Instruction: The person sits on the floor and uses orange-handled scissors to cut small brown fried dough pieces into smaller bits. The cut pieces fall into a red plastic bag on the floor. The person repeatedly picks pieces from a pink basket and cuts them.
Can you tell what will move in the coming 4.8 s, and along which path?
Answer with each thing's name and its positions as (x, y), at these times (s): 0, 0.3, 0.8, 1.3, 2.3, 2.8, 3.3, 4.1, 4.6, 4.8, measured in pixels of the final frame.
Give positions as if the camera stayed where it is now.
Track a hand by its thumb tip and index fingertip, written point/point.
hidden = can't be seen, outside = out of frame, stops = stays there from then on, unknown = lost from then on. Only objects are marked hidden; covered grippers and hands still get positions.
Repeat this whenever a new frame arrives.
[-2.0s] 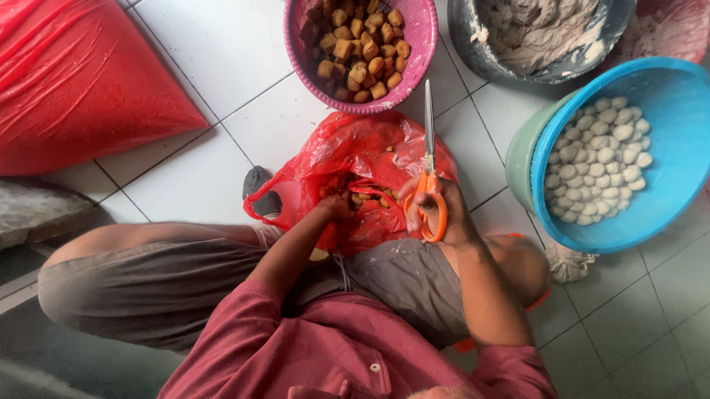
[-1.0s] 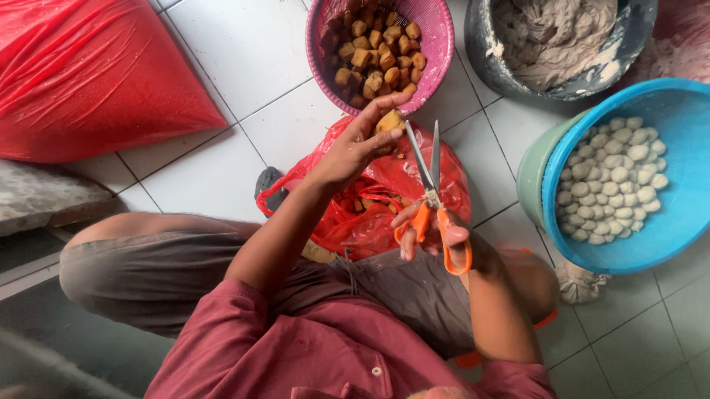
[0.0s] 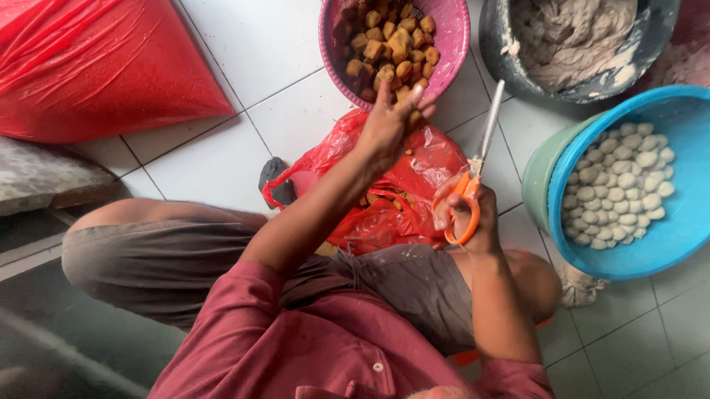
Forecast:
orange-handled scissors: (474, 173) (492, 167) (445, 206) (445, 209) (467, 174) (458, 173) (455, 179) (454, 177) (449, 194) (434, 204)
brown fried dough piece: (413, 115) (454, 172) (412, 100) (432, 141) hidden hidden hidden hidden hidden hidden
left hand: (424, 98)/(398, 73) (459, 170)/(468, 147) (407, 107)/(413, 92) (427, 148)/(430, 138) (387, 186)/(387, 180) (369, 197)/(368, 181) (371, 202)/(363, 184) (374, 200)/(369, 182) (401, 116)/(412, 101) (391, 113)/(404, 96)
right hand: (450, 195)/(441, 196) (460, 184)/(458, 186) (488, 245)/(412, 234) (478, 248)/(412, 240) (451, 198)/(442, 201) (443, 195)/(433, 201) (440, 200)/(432, 207) (438, 195)/(432, 202) (468, 229)/(417, 215) (458, 239)/(405, 226)

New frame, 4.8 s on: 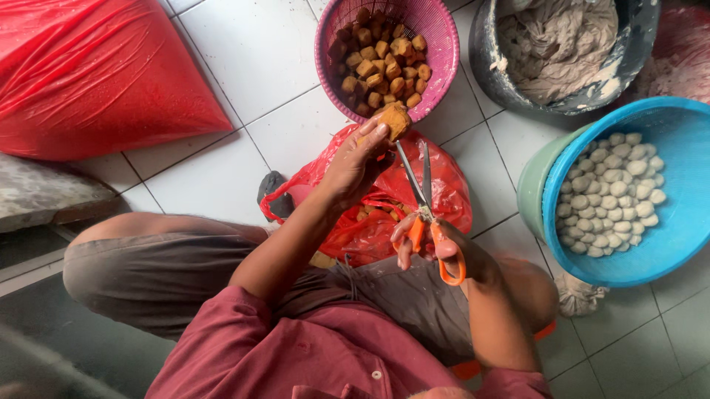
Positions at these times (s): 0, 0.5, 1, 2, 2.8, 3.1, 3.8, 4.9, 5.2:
orange-handled scissors: (427, 215) (437, 212) (439, 199) (431, 211) (435, 200) (439, 192) (439, 184) (433, 211) (428, 214)
brown fried dough piece: (393, 122) (425, 174) hidden hidden hidden hidden hidden hidden hidden
brown fried dough piece: (378, 148) (392, 178) (400, 117) (418, 157) (413, 158) (388, 111) hidden hidden hidden
brown fried dough piece: hidden hidden hidden hidden hidden hidden hidden (385, 108) (399, 133)
left hand: (383, 129)/(396, 113) (420, 183)/(426, 175) (399, 114)/(399, 97) (411, 162)/(418, 161) (399, 159)/(415, 148) (393, 111)/(382, 95) (371, 203)/(364, 199) (374, 109)/(398, 101) (401, 149)/(414, 142)
right hand: (451, 249)/(399, 237) (453, 243)/(411, 239) (447, 232)/(408, 224) (444, 244)/(402, 228) (424, 225)/(422, 232) (426, 213)/(421, 219) (429, 208)/(416, 211) (459, 249)/(408, 239) (451, 235)/(402, 242)

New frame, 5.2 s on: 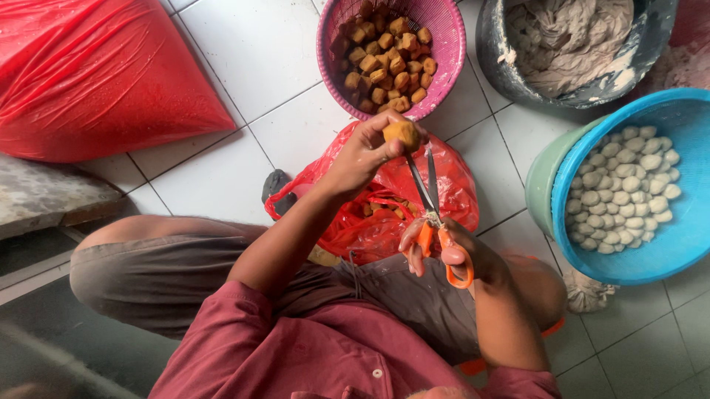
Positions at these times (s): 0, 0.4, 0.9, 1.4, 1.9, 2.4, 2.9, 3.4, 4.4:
orange-handled scissors: (433, 219) (452, 195) (474, 193) (461, 191) (459, 190) (434, 217) (447, 196) (443, 203) (430, 203)
brown fried dough piece: (402, 136) (403, 110) hidden hidden hidden hidden hidden hidden hidden
brown fried dough piece: hidden hidden hidden hidden (398, 189) (402, 123) (429, 160) hidden hidden
brown fried dough piece: hidden hidden hidden hidden hidden (370, 138) (397, 161) (409, 108) (394, 113)
left hand: (404, 154)/(417, 146) (410, 115)/(404, 99) (377, 206)/(373, 189) (388, 213)/(380, 212) (404, 189)/(394, 198) (394, 126)/(405, 120) (426, 159)/(430, 156) (396, 114)/(409, 96) (390, 112)/(399, 105)
right hand: (456, 242)/(406, 247) (444, 223)/(441, 233) (457, 221)/(443, 223) (448, 218)/(439, 220) (443, 216)/(427, 214) (461, 253)/(399, 242) (444, 231)/(422, 231) (457, 237)/(411, 231) (427, 230)/(420, 238)

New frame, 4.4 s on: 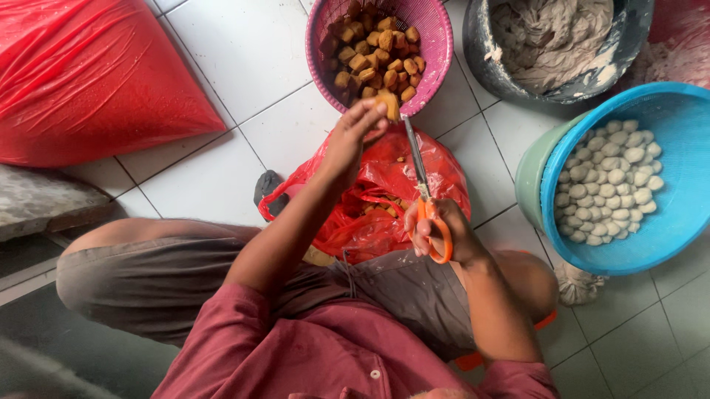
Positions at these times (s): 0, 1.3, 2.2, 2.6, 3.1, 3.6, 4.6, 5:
orange-handled scissors: (425, 194) (448, 168) (463, 173) (491, 183) (493, 150) (497, 136) (471, 190) (469, 185)
brown fried dough piece: hidden hidden hidden (461, 58) (469, 30) (418, 49) hidden hidden
brown fried dough piece: hidden hidden hidden (425, 70) (431, 41) (412, 78) (449, 123) (458, 144)
left hand: (383, 105)/(391, 99) (371, 211)/(367, 194) (453, 100)/(465, 96) (448, 53)/(459, 31) (459, 35)/outside (411, 57)/(417, 55) (445, 128)/(448, 123) (457, 163)/(463, 139)
right hand: (423, 220)/(416, 229) (422, 194)/(423, 192) (473, 207)/(445, 191) (535, 249)/(452, 200) (547, 197)/(454, 180) (499, 162)/(479, 169) (503, 231)/(443, 208) (468, 216)/(465, 210)

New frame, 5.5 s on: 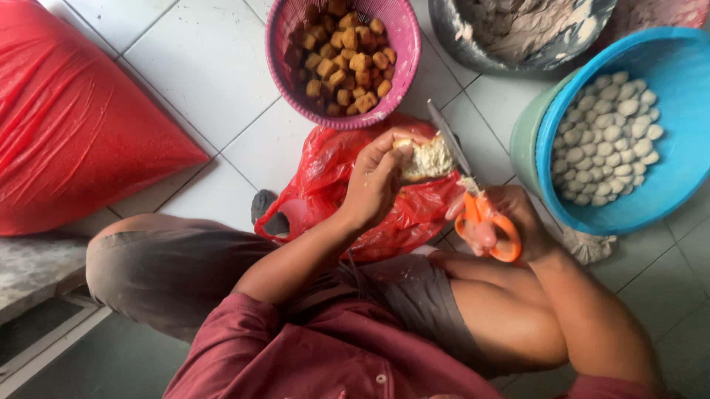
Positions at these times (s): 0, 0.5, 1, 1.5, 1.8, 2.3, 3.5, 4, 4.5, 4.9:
orange-handled scissors: (469, 186) (505, 187) (499, 175) (495, 176) (458, 192) (452, 195) (493, 151) (489, 156) (457, 188) (446, 197)
brown fried dough piece: hidden hidden hidden (389, 156) (398, 86) (403, 106) hidden hidden hidden hidden
brown fried dough piece: hidden hidden hidden hidden hidden hidden hidden hidden (397, 99) (381, 99)
left hand: (412, 149)/(424, 144) (379, 149)/(376, 146) (368, 201)/(373, 184) (389, 163)/(391, 161) (375, 88)/(402, 89) (394, 114)/(417, 112) (374, 217)/(366, 196) (368, 218)/(369, 209) (383, 102)/(401, 84) (370, 109)/(374, 87)
right hand: (482, 212)/(457, 215) (503, 220)/(486, 210) (496, 217)/(487, 210) (509, 222)/(483, 178) (497, 233)/(435, 215) (479, 238)/(427, 215) (499, 200)/(474, 177) (488, 195)/(470, 180) (488, 224)/(440, 213) (473, 227)/(426, 220)

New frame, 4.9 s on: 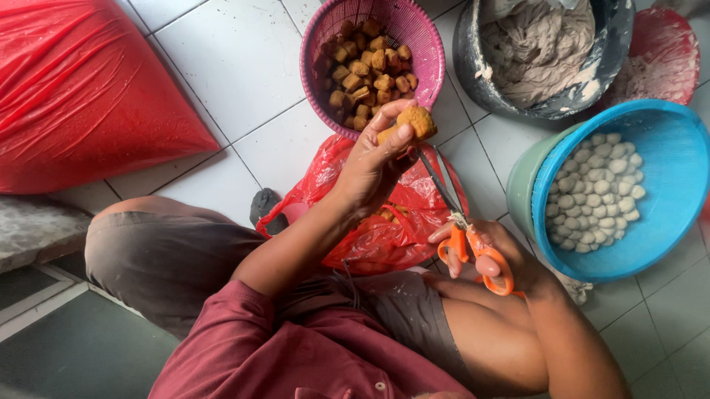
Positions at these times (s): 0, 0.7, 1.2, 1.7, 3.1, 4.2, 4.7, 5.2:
orange-handled scissors: (459, 221) (482, 187) (487, 192) (467, 229) (510, 197) (490, 196) (483, 215) (469, 220)
brown fried dough piece: (388, 136) (410, 163) (441, 155) (420, 145) hidden hidden hidden hidden
brown fried dough piece: hidden hidden hidden hidden hidden hidden (413, 115) (435, 157)
left hand: (406, 129)/(410, 110) (426, 149)/(423, 124) (434, 159)/(444, 140) (419, 153)/(401, 94) (378, 215)/(373, 194) (383, 206)/(392, 195) (407, 122)/(422, 124) (426, 161)/(438, 162)
right hand: (484, 251)/(435, 240) (465, 221)/(463, 213) (484, 232)/(462, 219) (501, 268)/(441, 251) (507, 239)/(492, 211) (486, 232)/(478, 228) (513, 258)/(450, 236) (497, 245)/(436, 242)

